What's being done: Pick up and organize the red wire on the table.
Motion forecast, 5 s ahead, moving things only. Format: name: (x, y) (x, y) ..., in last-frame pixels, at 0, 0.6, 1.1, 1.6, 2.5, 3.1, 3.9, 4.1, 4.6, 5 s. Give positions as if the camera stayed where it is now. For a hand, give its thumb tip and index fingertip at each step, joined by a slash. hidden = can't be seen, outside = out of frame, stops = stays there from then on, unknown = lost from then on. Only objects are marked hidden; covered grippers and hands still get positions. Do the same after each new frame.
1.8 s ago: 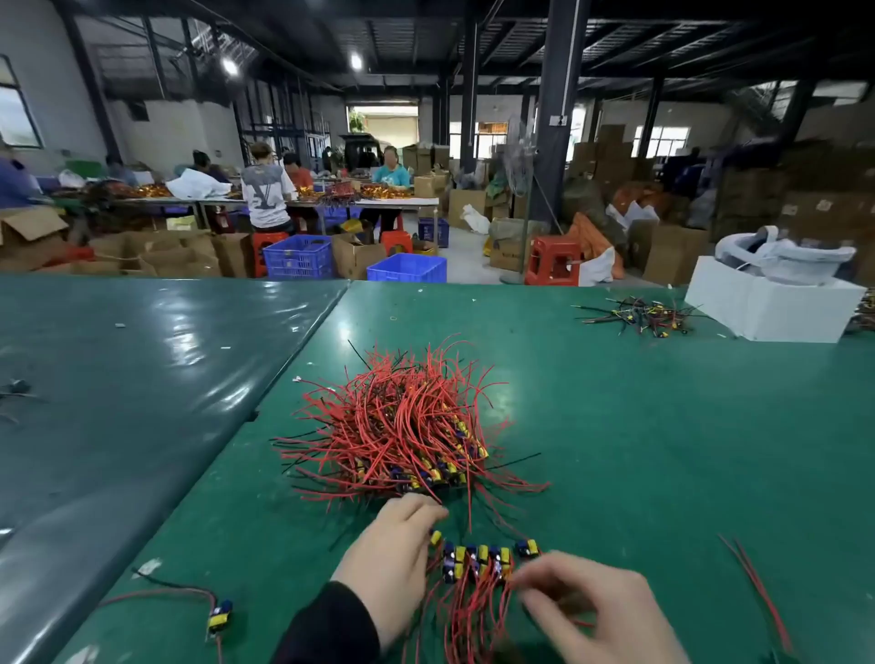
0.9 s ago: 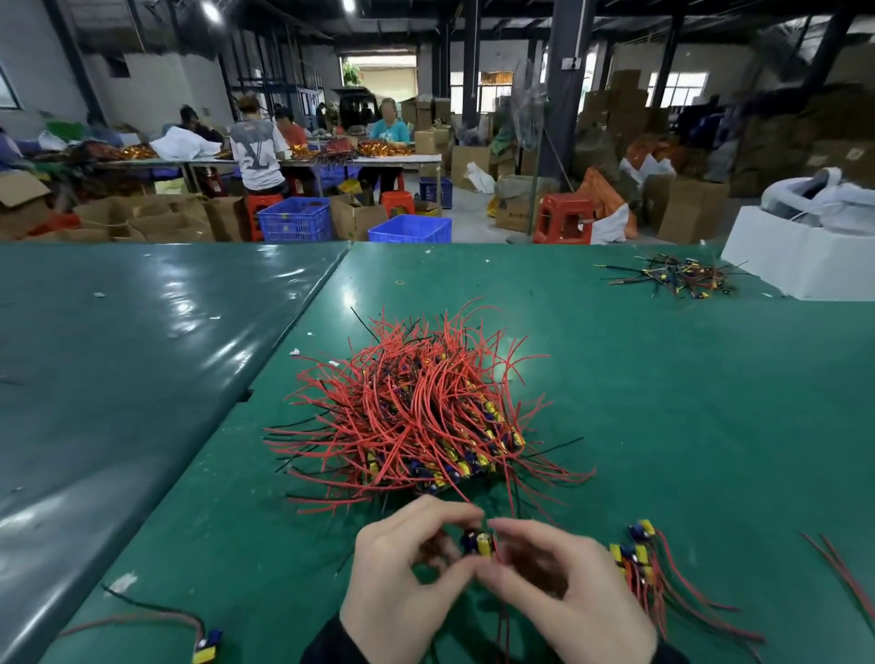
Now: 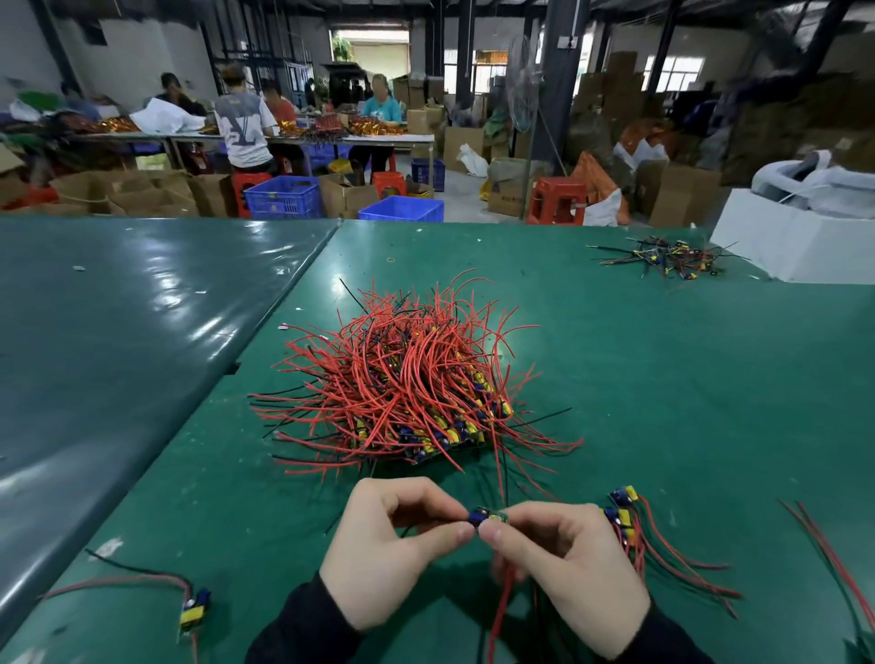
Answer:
small circuit board with red and black wires: (485, 518) (524, 477) (499, 510) (488, 527) (481, 539) (486, 599) (517, 601) (496, 615) (495, 617) (488, 590)
left hand: (480, 533)/(469, 527) (487, 503)/(492, 492) (488, 505)/(493, 507) (465, 501)/(468, 468) (453, 498)/(452, 477) (443, 504)/(441, 471) (502, 521)/(492, 505) (482, 504)/(465, 488) (417, 477)/(421, 499) (442, 482)/(462, 483)
right hand: (477, 529)/(476, 546) (524, 503)/(501, 497) (482, 549)/(466, 531) (464, 556)/(459, 556) (447, 574)/(462, 583) (454, 561)/(447, 571) (467, 548)/(480, 612) (454, 565)/(477, 629) (427, 594)/(464, 649) (453, 554)/(460, 603)

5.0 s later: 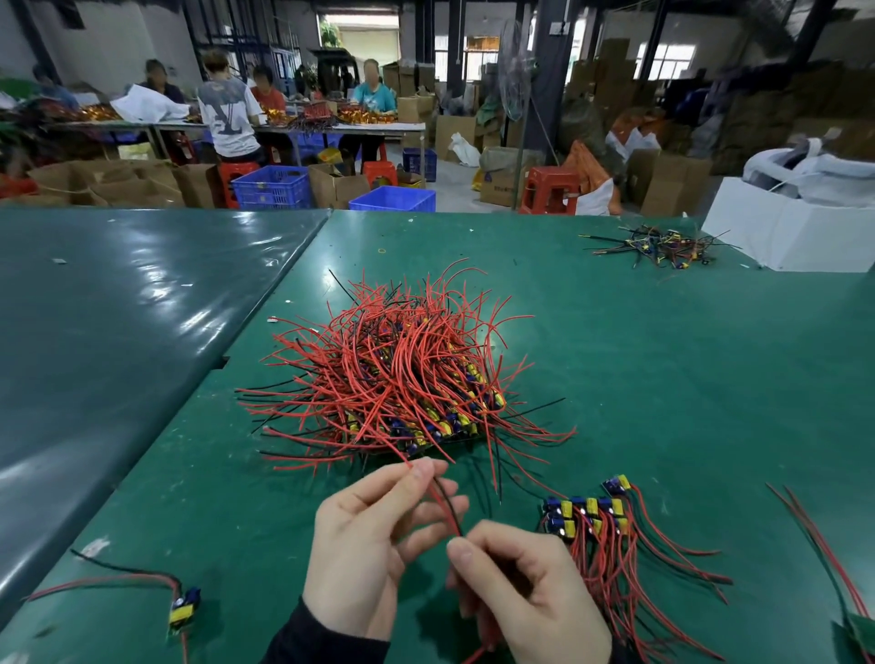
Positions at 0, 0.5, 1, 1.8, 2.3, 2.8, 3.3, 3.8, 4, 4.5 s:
small circuit board with red and black wires: (481, 582) (497, 558) (484, 602) (484, 528) (475, 519) (448, 520) (434, 521) (429, 498) (445, 477) (409, 464)
left hand: (434, 475)/(454, 475) (490, 521)/(494, 499) (412, 465)/(433, 458) (453, 480)/(475, 481) (478, 504)/(488, 500) (451, 491)/(468, 500) (431, 485)/(453, 501) (425, 469)/(442, 473) (463, 502)/(456, 457) (428, 478)/(424, 440)
right hand: (447, 547)/(453, 595) (471, 525)/(461, 553) (441, 565)/(432, 595) (439, 572)/(467, 502) (453, 561)/(462, 576) (456, 577)/(448, 581) (448, 623)/(444, 639) (450, 585)/(440, 615) (453, 575)/(445, 604) (434, 621)/(447, 592)

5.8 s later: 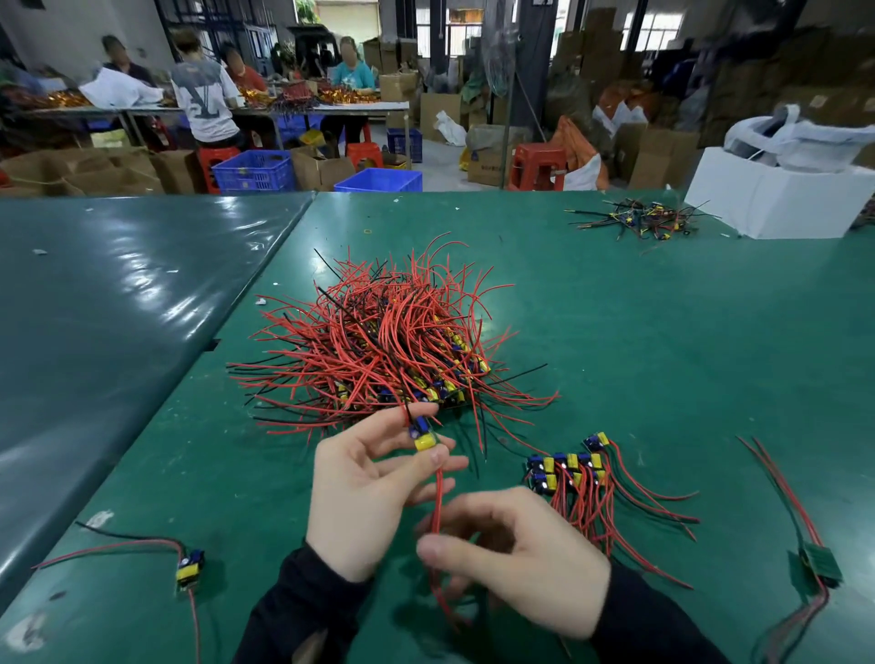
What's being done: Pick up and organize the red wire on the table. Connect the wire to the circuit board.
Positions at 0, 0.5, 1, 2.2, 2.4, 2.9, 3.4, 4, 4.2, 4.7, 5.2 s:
small circuit board with red and black wires: (422, 435) (389, 417) (446, 453) (431, 499) (426, 512) (389, 524) (391, 522) (417, 552) (408, 539) (421, 532) (407, 504)
small circuit board with red and black wires: (822, 563) (822, 563) (822, 563) (822, 563) (822, 563) (773, 523) (724, 483) (532, 455) (480, 504) (459, 514) (428, 492)
left hand: (441, 455)/(439, 412) (410, 436)/(403, 395) (466, 482)/(465, 436) (412, 426)/(431, 421) (394, 416)/(419, 414) (381, 405)/(409, 410) (383, 402)/(412, 408) (470, 460)/(486, 450) (442, 443)/(459, 441) (441, 442)/(463, 437) (399, 416)/(424, 415)
right hand: (415, 551)/(421, 550) (423, 565)/(415, 623) (437, 503)/(447, 542) (427, 531)/(436, 573) (421, 543)/(431, 585) (724, 565)/(645, 493) (700, 443)/(694, 467) (523, 423)/(513, 442) (470, 471)/(457, 484) (447, 481)/(438, 505) (430, 530)/(445, 598)

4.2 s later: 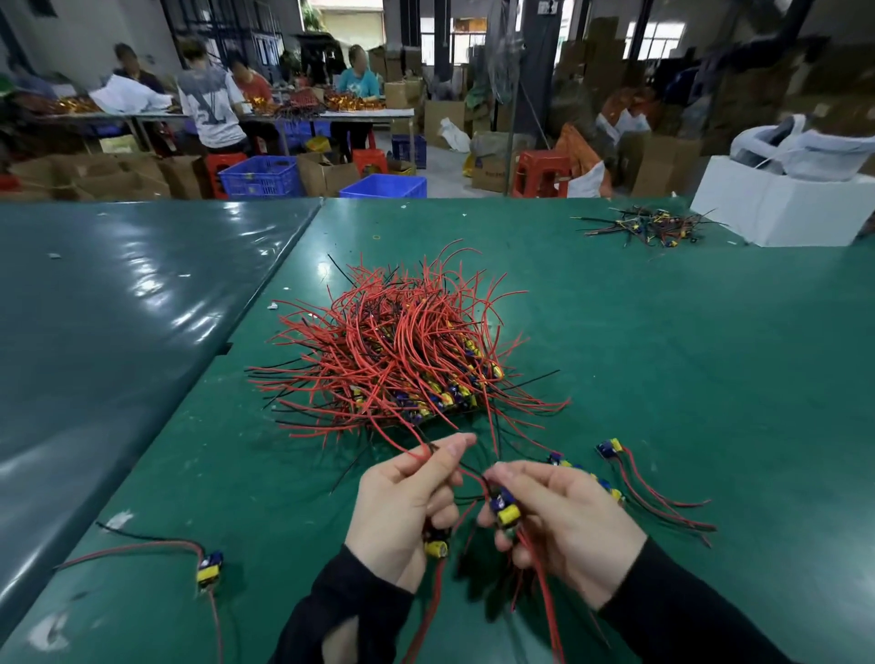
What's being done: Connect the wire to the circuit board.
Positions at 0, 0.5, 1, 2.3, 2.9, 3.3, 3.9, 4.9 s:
small circuit board with red and black wires: (436, 542) (448, 535) (435, 507) (791, 519) stops
small circuit board with red and black wires: (505, 508) (485, 517) (454, 495) (798, 501) stops
small circuit board with red and black wires: (610, 448) (610, 448) (610, 448) (610, 448) (605, 362) (479, 467) (466, 456) (512, 509)
left hand: (462, 447)/(477, 446) (461, 446)/(482, 442) (419, 420)/(443, 419) (455, 447)/(485, 461) (495, 448)/(486, 453) (506, 481)/(489, 472) (475, 470)/(486, 466) (539, 534)/(493, 504)
right hand: (491, 476)/(477, 488) (467, 486)/(459, 509) (452, 534)/(469, 602) (743, 420)/(761, 438) (619, 368)/(621, 391) (499, 475)/(499, 485) (516, 446)/(515, 463) (553, 434)/(540, 433)

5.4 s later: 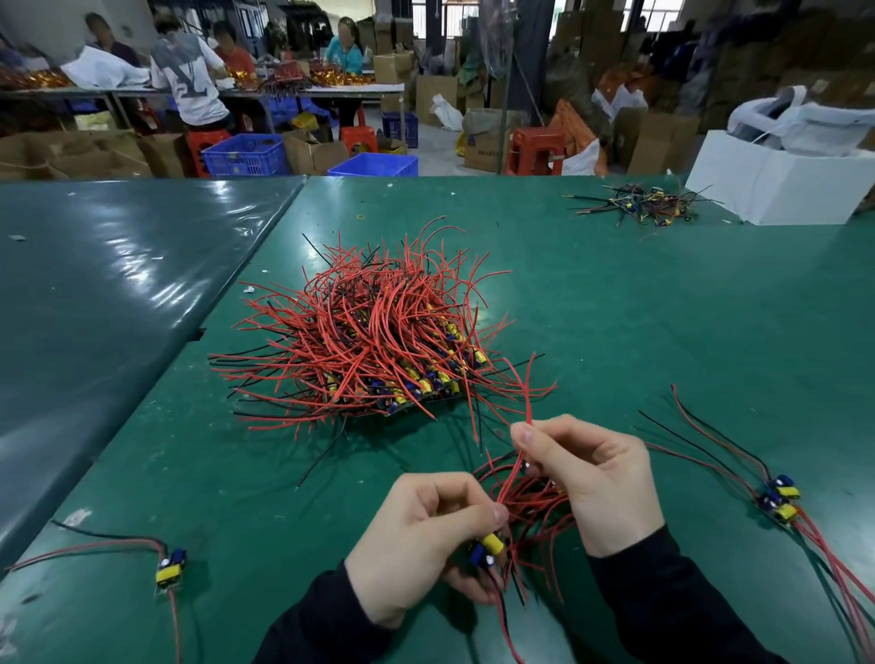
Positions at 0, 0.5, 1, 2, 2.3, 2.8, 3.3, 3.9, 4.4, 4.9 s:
small circuit board with red and black wires: (487, 549) (496, 560) (468, 509) (476, 551) (455, 522) (466, 480) (484, 473) (496, 460) (476, 494) (490, 499)
left hand: (504, 508)/(498, 534) (528, 529)/(507, 555) (478, 482)/(481, 495) (518, 526)/(508, 544) (495, 500)/(476, 490) (449, 462)/(473, 475) (456, 502)/(476, 480) (512, 489)/(496, 450) (461, 474)/(465, 469) (466, 472)/(463, 473)
right hand: (517, 431)/(515, 443) (557, 404)/(558, 402) (473, 476)/(453, 464) (540, 439)/(522, 406) (457, 533)/(452, 489) (470, 497)/(463, 468) (472, 483)/(464, 463) (496, 468)/(489, 462) (466, 505)/(467, 492) (476, 508)/(480, 491)

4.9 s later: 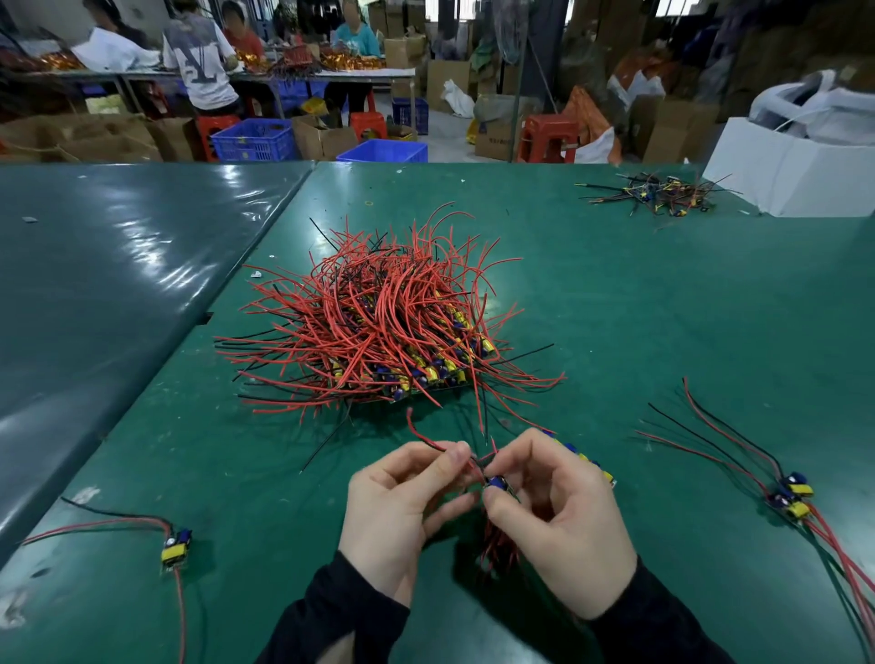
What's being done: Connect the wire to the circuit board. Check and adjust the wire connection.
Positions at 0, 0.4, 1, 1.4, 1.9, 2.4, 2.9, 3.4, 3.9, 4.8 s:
small circuit board with red and black wires: (496, 486) (516, 483) (523, 496) (533, 470) (510, 488) (508, 518) (511, 524) (494, 544) (534, 488) (516, 500)
left hand: (472, 458)/(469, 459) (494, 477)/(454, 451) (427, 473)/(395, 420) (520, 469)/(503, 421) (484, 463)/(514, 457) (417, 420)/(447, 424) (352, 380)/(379, 408) (359, 374)/(366, 405) (503, 453)/(515, 456) (448, 435)/(462, 458)
right hand: (482, 494)/(486, 478) (479, 480)/(482, 496) (483, 498)/(494, 519) (498, 467)/(498, 486) (479, 475)/(471, 496) (464, 498)/(473, 528) (471, 498)/(480, 523) (452, 519)/(460, 535) (496, 462)/(496, 484) (482, 474)/(486, 493)

